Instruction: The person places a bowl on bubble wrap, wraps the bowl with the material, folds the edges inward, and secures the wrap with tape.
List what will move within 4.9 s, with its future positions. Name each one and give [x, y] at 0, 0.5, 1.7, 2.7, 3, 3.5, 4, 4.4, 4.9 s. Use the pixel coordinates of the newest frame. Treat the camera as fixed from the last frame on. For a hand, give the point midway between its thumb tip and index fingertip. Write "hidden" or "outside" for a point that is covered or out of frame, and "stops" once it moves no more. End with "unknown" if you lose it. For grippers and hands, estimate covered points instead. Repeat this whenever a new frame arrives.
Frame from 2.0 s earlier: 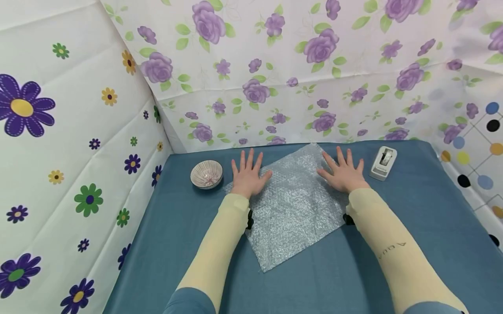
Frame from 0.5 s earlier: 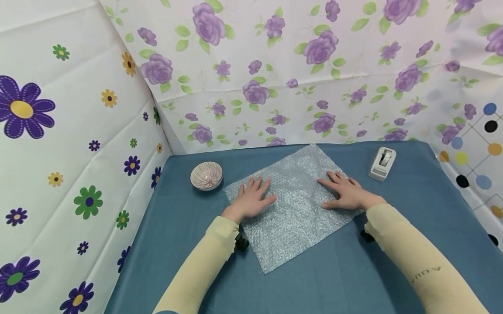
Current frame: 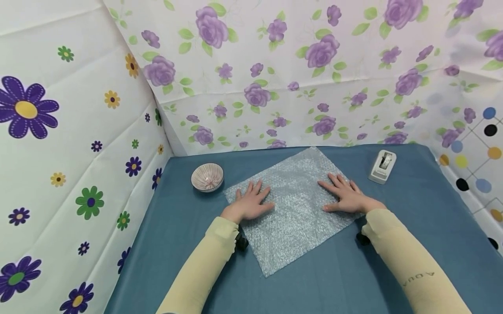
left hand: [269, 194] [268, 194] [276, 198] [275, 200] [277, 202] [273, 206] [271, 207] [270, 209] [265, 209]
right hand: [315, 192] [315, 192] [316, 192] [317, 197] [316, 199] [315, 204] [322, 209] stops

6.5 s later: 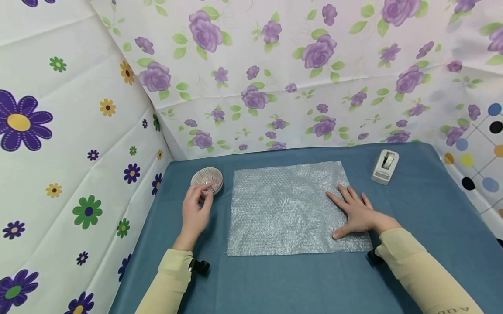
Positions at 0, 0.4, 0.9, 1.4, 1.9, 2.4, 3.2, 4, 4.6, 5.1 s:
pink striped bowl: [207, 181] [207, 181] [207, 181] [207, 181] [206, 183] [207, 182] [207, 183] [207, 183] [213, 181] [226, 180]
left hand: [210, 188] [188, 185] [187, 187] [192, 187] [201, 187] [201, 189] [201, 189] [201, 190] [207, 187] [221, 187]

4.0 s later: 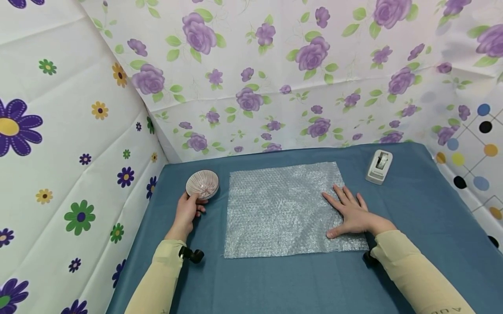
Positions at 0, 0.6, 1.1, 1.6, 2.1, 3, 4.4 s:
pink striped bowl: [203, 185] [208, 183] [222, 182] [245, 184] [269, 188] [289, 194] [292, 198]
left hand: [197, 192] [202, 189] [216, 189] [238, 190] [259, 193] [278, 195] [279, 197]

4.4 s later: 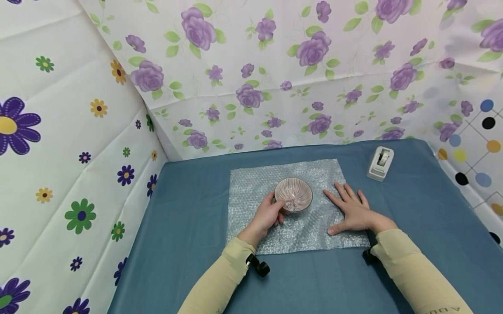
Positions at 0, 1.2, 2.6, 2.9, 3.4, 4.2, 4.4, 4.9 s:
left hand: [280, 195] [281, 193] [259, 185] [253, 183] [248, 182] [266, 197] [267, 200] [268, 204]

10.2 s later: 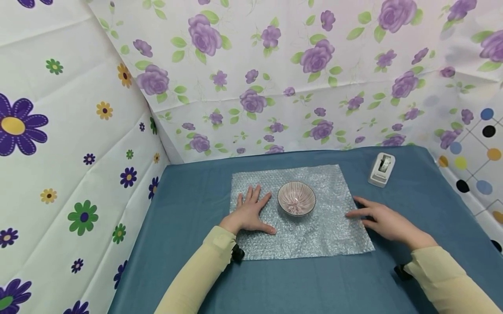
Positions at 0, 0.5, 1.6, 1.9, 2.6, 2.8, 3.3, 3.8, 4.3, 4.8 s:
right hand: [347, 217] [345, 214] [338, 205] [335, 198] [326, 193] [323, 192] [318, 191] [314, 190] [311, 190] [308, 190]

